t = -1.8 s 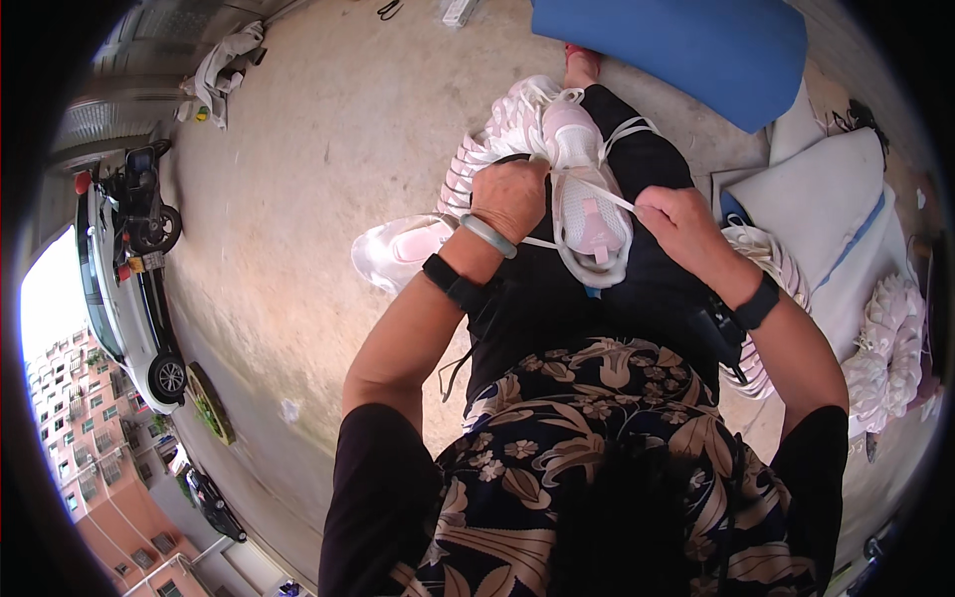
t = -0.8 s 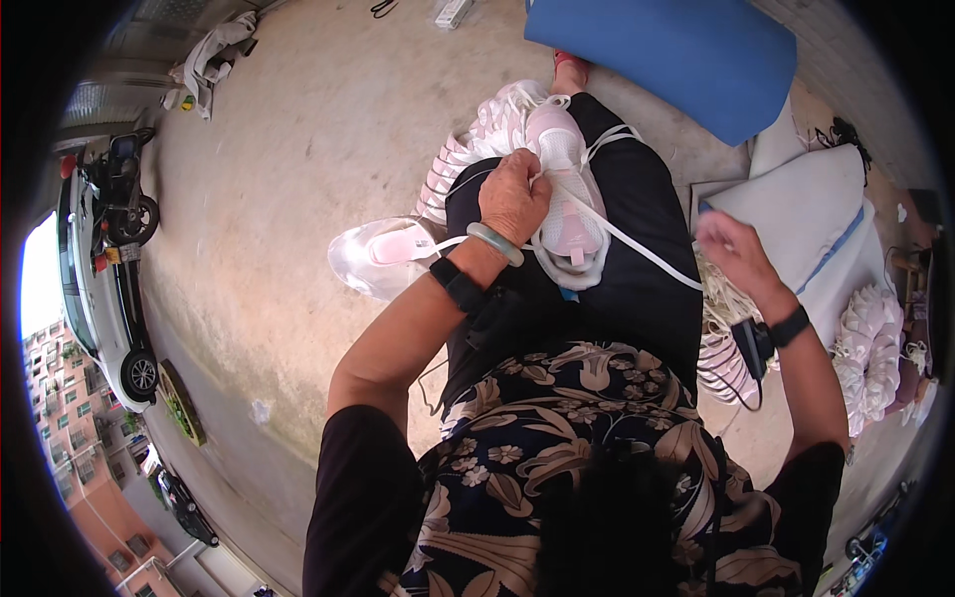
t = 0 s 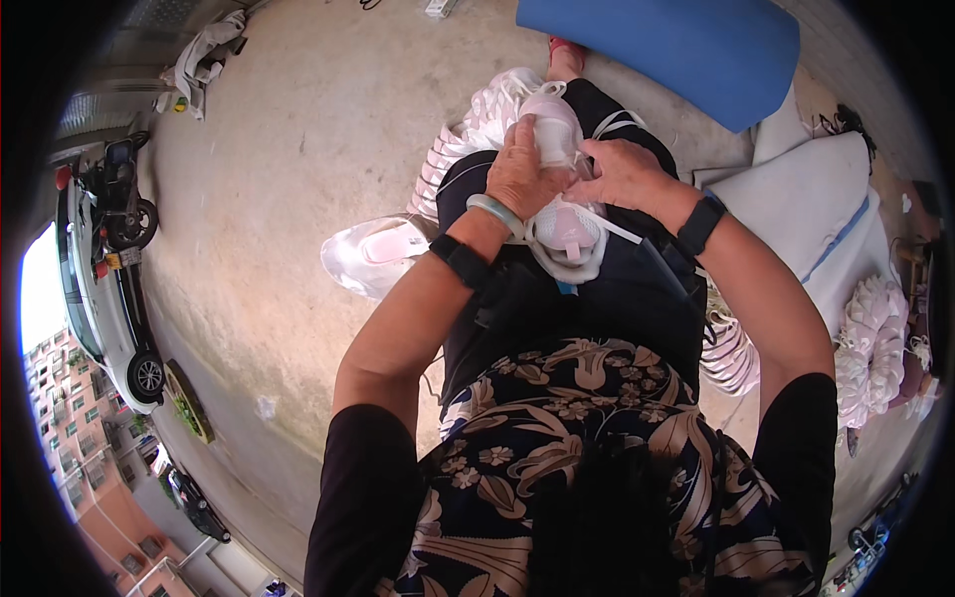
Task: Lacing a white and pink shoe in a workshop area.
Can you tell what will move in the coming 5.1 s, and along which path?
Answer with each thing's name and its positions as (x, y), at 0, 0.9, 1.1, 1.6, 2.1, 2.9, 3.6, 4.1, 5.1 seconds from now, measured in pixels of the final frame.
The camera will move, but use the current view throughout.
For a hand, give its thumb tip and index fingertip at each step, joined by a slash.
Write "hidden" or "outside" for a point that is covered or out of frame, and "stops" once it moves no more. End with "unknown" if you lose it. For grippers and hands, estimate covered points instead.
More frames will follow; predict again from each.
white and pink shoe upper: (563, 188) (573, 192) (570, 193) (574, 191) (573, 198) (570, 196) (583, 204) (585, 209) (600, 295)
white shoelace: (585, 212) (584, 178) (583, 177) (600, 226) (556, 185) (560, 184) (576, 186) (577, 195) (570, 205)
left hand: (572, 178)/(528, 120) (569, 187)/(549, 116) (569, 190)/(547, 121) (586, 180)/(586, 174) (381, 317)/(381, 327) (247, 276)/(258, 286) (264, 357)/(275, 353) (276, 368)/(287, 378) (350, 137)/(363, 98)
right hand: (575, 196)/(593, 166) (600, 192)/(596, 174) (597, 189)/(593, 175) (591, 178)/(592, 166) (602, 177)/(598, 156) (604, 147)/(601, 151) (607, 146)/(597, 154) (614, 212)/(606, 195) unknown

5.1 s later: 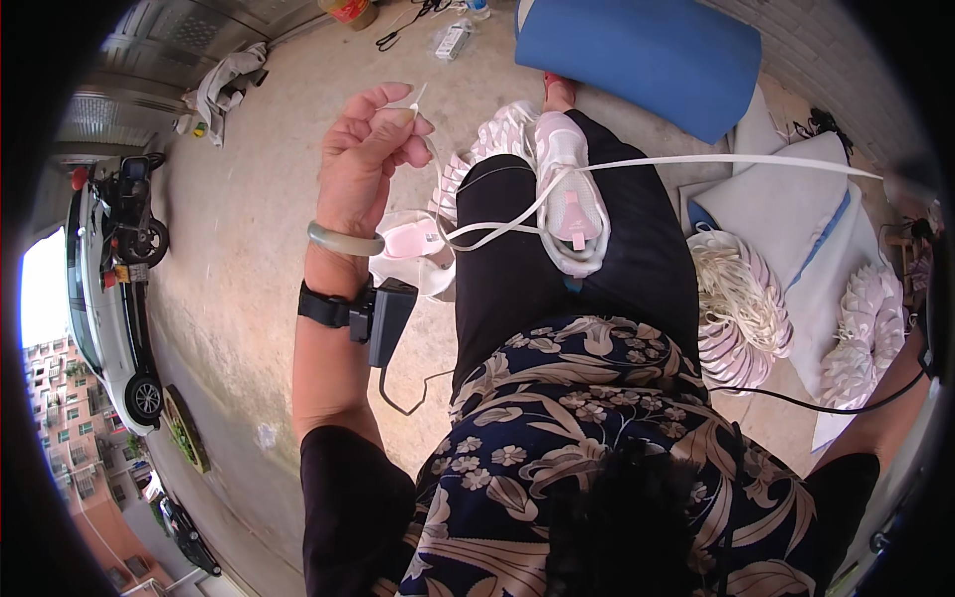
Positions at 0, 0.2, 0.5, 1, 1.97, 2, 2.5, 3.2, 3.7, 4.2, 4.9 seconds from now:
white and pink shoe upper: (570, 194) (570, 194) (570, 194) (570, 194) (570, 194) (570, 194) (570, 194) (549, 186) (540, 183) (550, 182) (555, 181)
white shoelace: (564, 172) (571, 181) (576, 178) (583, 172) (640, 147) (647, 151) (665, 275) (618, 242) (615, 231) (616, 221) (619, 210)
left hand: (402, 114)/(411, 92) (451, 112)/(456, 87) (546, 131)/(546, 98) (583, 139)/(579, 119) (638, 180)/(649, 162) (639, 184)/(652, 176) (647, 298)/(642, 303) (630, 288)/(622, 294) (637, 290)/(626, 292) (633, 276)/(618, 288) (638, 268)/(621, 285)

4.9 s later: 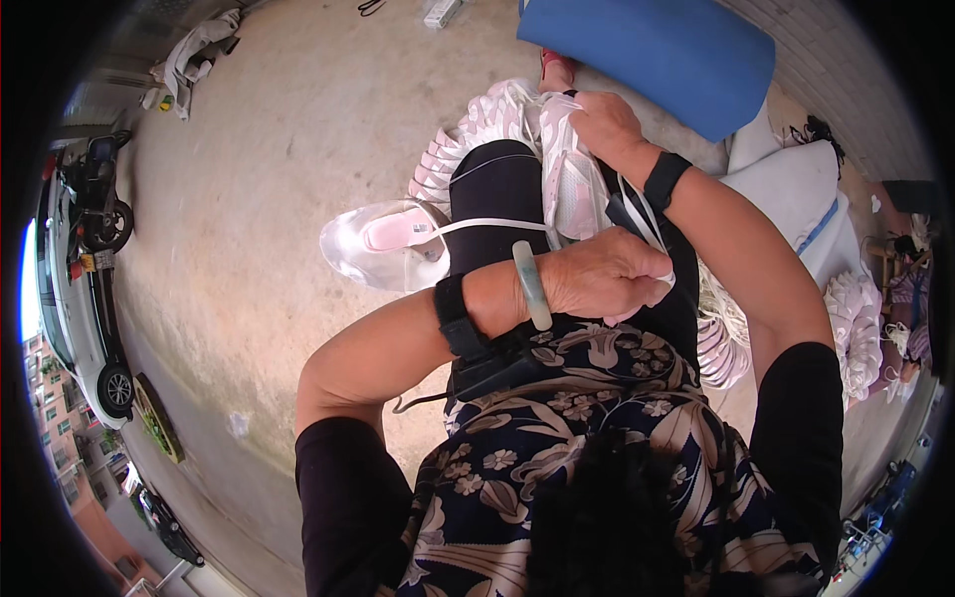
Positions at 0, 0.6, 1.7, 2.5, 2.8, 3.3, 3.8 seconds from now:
white shoelace: (639, 216) (645, 230) (660, 245) (660, 240) (648, 217) (589, 203) (604, 221)
left hand: (664, 289)/(645, 304) (670, 295)/(650, 306) (663, 304)/(646, 308) (649, 305)/(629, 310) (644, 289)/(642, 302) (701, 295)/(702, 326) (724, 347)/(719, 378)
right hand: (575, 120)/(575, 121) (568, 166)/(569, 163) (605, 156)/(606, 161) (619, 158)/(620, 160) (590, 129)/(598, 130) (563, 141)/(577, 130) (571, 136)/(579, 156)

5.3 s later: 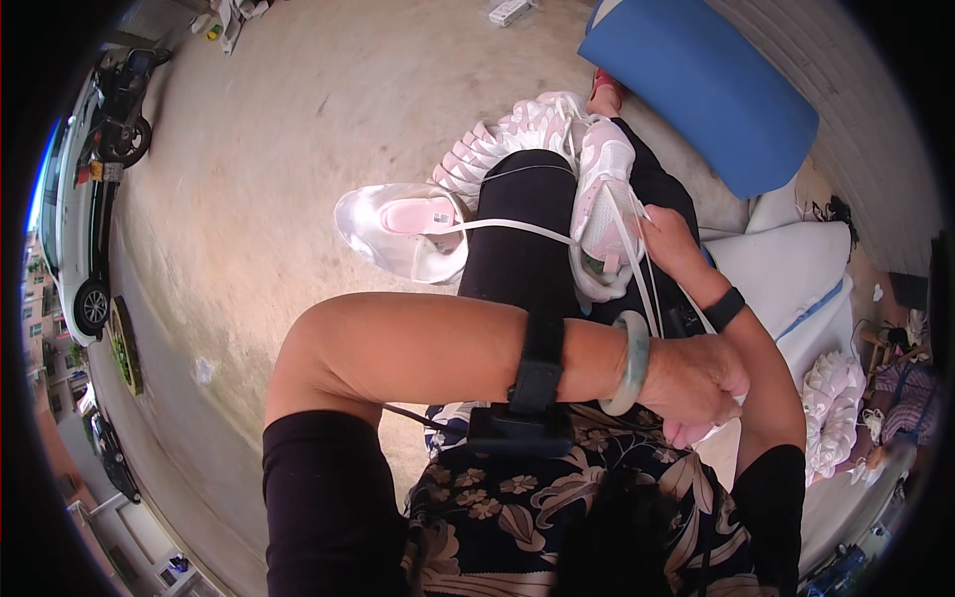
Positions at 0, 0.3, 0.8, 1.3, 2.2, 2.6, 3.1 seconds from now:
white and pink shoe upper: (604, 209) (604, 209) (601, 200) (653, 189) (598, 208) (587, 211) (587, 211)
white shoelace: (627, 239) (650, 258) (642, 246) (666, 225) (607, 194) stops
left hand: (730, 408)/(704, 425) (746, 415)/(725, 408) (752, 409)/(731, 402) (591, 328)/(604, 322) (572, 213)/(577, 183) (529, 195)/(529, 188) (279, 198)/(279, 197)
right hand: (638, 219)/(644, 227) (668, 214)/(661, 223) (625, 240)/(626, 206) (700, 290)/(694, 289) (645, 227)/(638, 214) (674, 228)/(674, 229) (820, 319)/(821, 309)

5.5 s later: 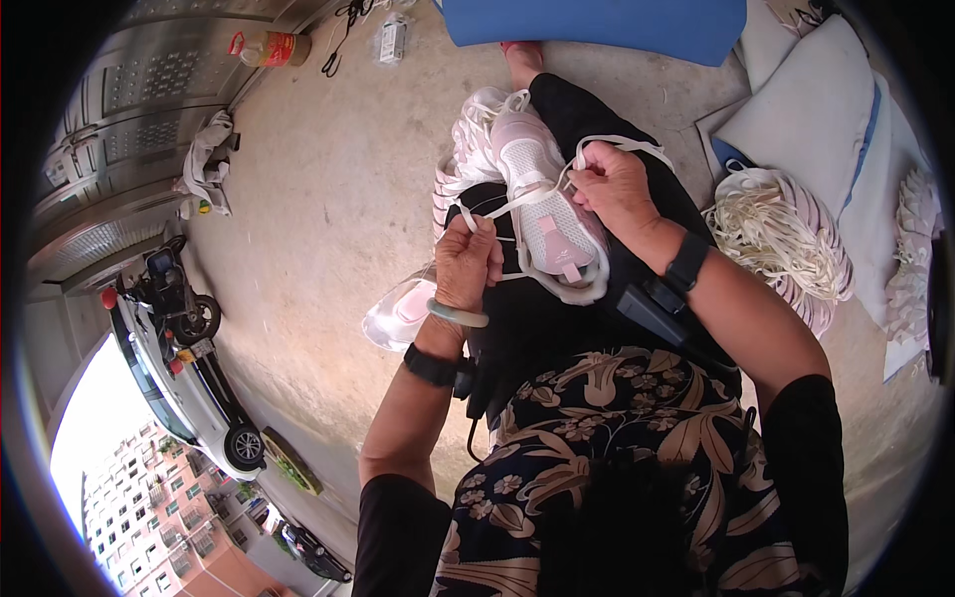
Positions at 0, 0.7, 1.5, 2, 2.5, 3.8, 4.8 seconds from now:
white and pink shoe upper: (548, 207) (549, 207) (551, 207) (551, 207) (546, 211) (560, 204) (574, 195)
white shoelace: (537, 194) (538, 192) (541, 194) (540, 193) (536, 198) (549, 186) (554, 180)
left hand: (489, 219)/(496, 228) (498, 232)/(503, 234) (504, 233)/(509, 237) (504, 232)/(510, 240) (503, 235)/(509, 243) (509, 217)/(516, 228) (522, 194)/(529, 202)
right hand: (573, 172)/(576, 172) (577, 173)/(580, 173) (577, 173)/(578, 173) (578, 167)/(579, 168) (578, 177)/(578, 174) (569, 183)/(587, 178) (589, 185)/(590, 177)

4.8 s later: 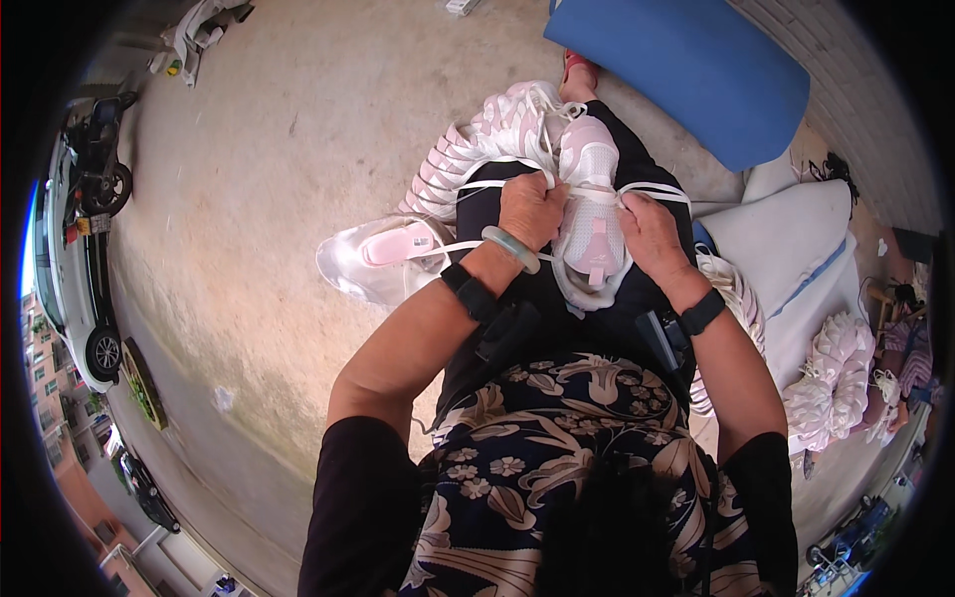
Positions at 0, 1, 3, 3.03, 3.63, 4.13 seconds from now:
left hand: (561, 188)/(563, 198) (583, 226)/(564, 185) (550, 188)/(544, 176) (549, 182)/(543, 166) (567, 176)/(572, 182) (587, 203)/(592, 202)
right hand: (621, 210)/(624, 204) (611, 215)/(623, 213) (721, 324)/(724, 316) (719, 314)/(723, 304) (646, 250)/(648, 220) (638, 241)/(640, 234)

